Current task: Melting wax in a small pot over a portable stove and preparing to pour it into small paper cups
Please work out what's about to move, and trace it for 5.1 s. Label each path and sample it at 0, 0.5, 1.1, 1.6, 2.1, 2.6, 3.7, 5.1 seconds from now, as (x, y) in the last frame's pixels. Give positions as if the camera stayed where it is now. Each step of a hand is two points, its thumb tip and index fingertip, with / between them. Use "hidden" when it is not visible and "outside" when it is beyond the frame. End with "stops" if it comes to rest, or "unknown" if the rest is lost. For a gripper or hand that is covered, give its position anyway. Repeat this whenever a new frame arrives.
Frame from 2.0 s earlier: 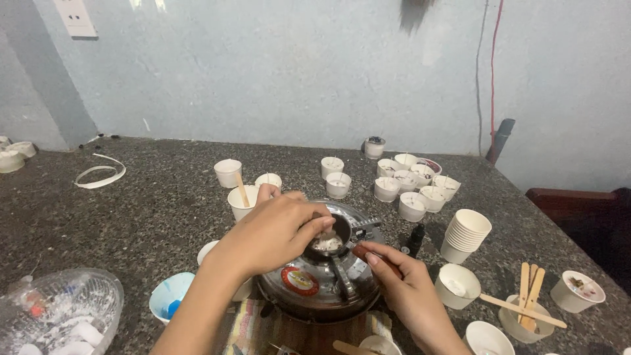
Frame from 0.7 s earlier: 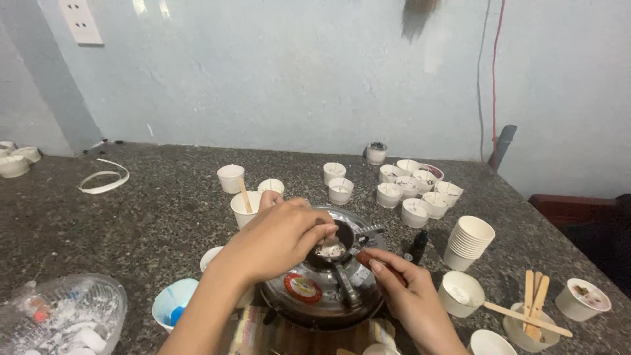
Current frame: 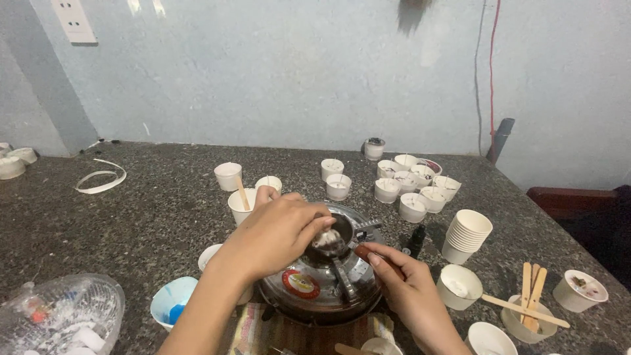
small metal stirring spoon: (323, 234) (327, 231) (333, 238) (326, 231) (328, 232) (332, 230) (335, 238) (334, 232)
left hand: (330, 222)/(318, 238) (336, 226)/(327, 239) (340, 227)/(324, 248) (331, 224)/(323, 234) (336, 223)/(320, 243) (337, 218)/(338, 219) (342, 221)/(333, 243) (338, 213)/(341, 231)

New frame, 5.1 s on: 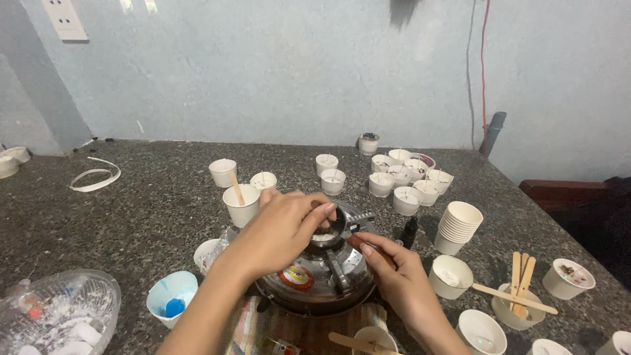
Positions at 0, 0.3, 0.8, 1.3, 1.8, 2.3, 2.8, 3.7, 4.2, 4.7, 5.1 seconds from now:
small metal stirring spoon: (326, 223) (319, 222) (322, 224) (325, 229) (318, 223) (313, 231) (314, 233) (315, 232) (323, 246) (316, 242) (327, 245)
left hand: (329, 204)/(333, 223) (323, 205)/(306, 234) (326, 206)/(323, 217) (332, 208)/(330, 232) (320, 205)/(307, 230) (322, 211)/(307, 231) (322, 214)/(310, 230) (319, 214)/(308, 227) (315, 238)/(325, 245) (311, 241)/(317, 237) (320, 243)/(329, 244)
right hand: (363, 248)/(351, 238) (362, 248)/(350, 239) (361, 248)/(347, 240) (364, 249)/(353, 238) (359, 252)/(346, 242) (357, 259)/(352, 260) (352, 271)/(374, 268) (350, 275)/(362, 265) (348, 275)/(365, 269) (350, 277)/(363, 270) (350, 277)/(369, 277)

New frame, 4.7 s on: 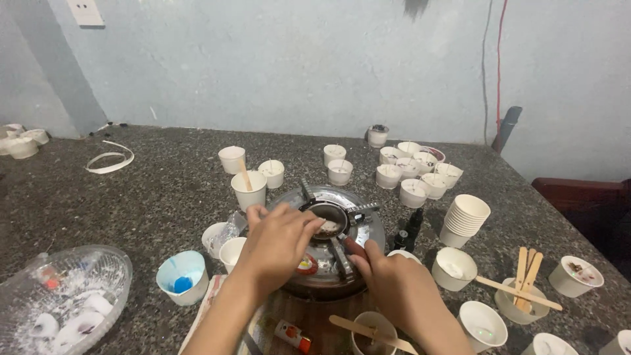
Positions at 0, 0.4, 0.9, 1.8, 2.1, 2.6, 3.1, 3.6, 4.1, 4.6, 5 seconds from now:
small metal stirring spoon: (321, 226) (332, 229) (322, 226) (328, 230) (324, 228) (321, 221) (316, 222) (324, 226) (324, 224) (324, 228) (315, 211)
left hand: (316, 224)/(322, 222) (326, 225)/(334, 229) (315, 219)/(320, 239) (321, 224)/(333, 231) (315, 222)/(319, 248) (315, 223)/(315, 239) (309, 220)/(313, 226) (307, 216)/(319, 229) (311, 221)/(321, 234) (318, 226)/(324, 232) (298, 209)/(311, 218)

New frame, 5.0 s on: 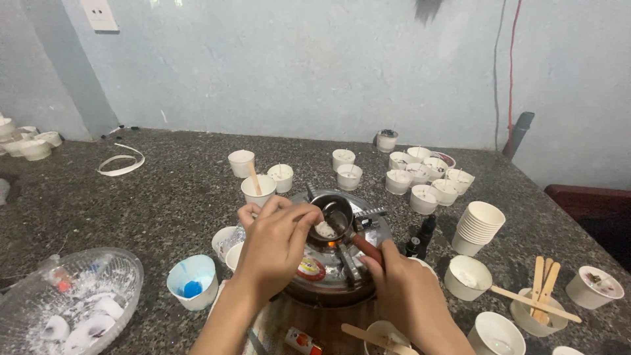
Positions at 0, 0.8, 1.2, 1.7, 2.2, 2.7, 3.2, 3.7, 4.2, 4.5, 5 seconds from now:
small metal stirring spoon: (327, 217) (323, 208) (327, 213) (322, 215) (317, 220) (323, 224) (315, 217) (317, 218) stops
left hand: (311, 215)/(323, 224) (312, 217)/(320, 220) (320, 221)/(325, 224) (307, 209)/(320, 221) (305, 211)/(315, 225) (311, 228)/(321, 218) (300, 212)/(298, 223) (307, 215)/(307, 225) (309, 216)/(309, 221) stops
right hand: (364, 260)/(383, 262) (366, 257)/(382, 261) (366, 257)/(384, 265) (367, 256)/(385, 264) (366, 256)/(382, 265) (368, 258)/(382, 262) (369, 254)/(373, 253) (367, 255)/(382, 265) stops

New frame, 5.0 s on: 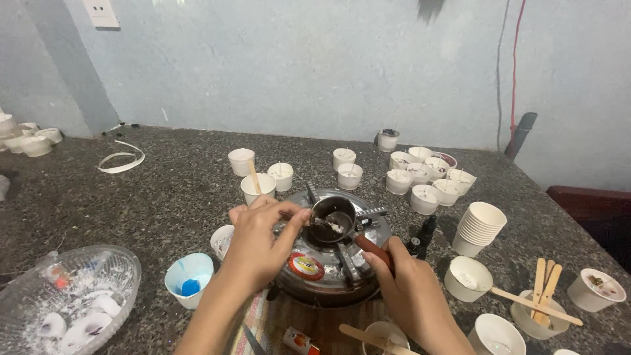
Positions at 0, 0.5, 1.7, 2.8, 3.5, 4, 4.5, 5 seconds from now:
small metal stirring spoon: (318, 221) (321, 213) (333, 228) (327, 224) (322, 219) (330, 223) (331, 218) (317, 217)
left hand: (307, 214)/(308, 221) (309, 216)/(314, 217) (325, 234)/(329, 229) (318, 227)/(321, 225) (312, 220)/(319, 221) (322, 221)/(332, 230) (319, 217)/(330, 229) (310, 217)/(315, 222)
right hand: (369, 257)/(385, 264) (368, 256)/(386, 269) (371, 255)/(385, 268) (366, 258)/(378, 266) (369, 256)/(380, 266) (369, 256)/(371, 254) (370, 255)/(383, 267) (368, 257)/(384, 266)

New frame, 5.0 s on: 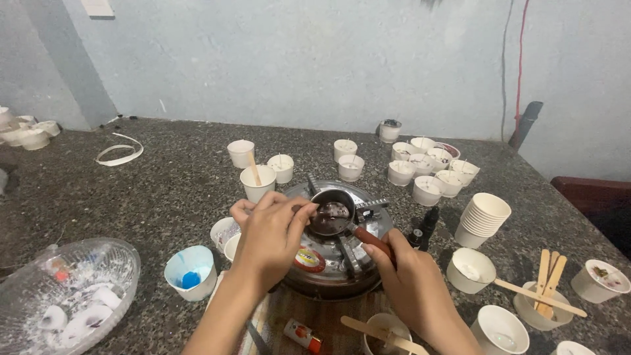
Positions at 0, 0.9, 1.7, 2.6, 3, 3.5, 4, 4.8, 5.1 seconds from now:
small metal stirring spoon: (317, 208) (329, 216) (329, 212) (323, 209) (332, 211) (320, 213) (329, 214) (325, 210) (332, 213)
left hand: (310, 208)/(315, 213) (318, 210)/(330, 227) (318, 213)/(334, 219) (313, 211)/(324, 216) (320, 211)/(333, 226) (307, 207)/(312, 224) (318, 212)/(331, 222) (314, 210)/(324, 212) (319, 211)/(331, 228)

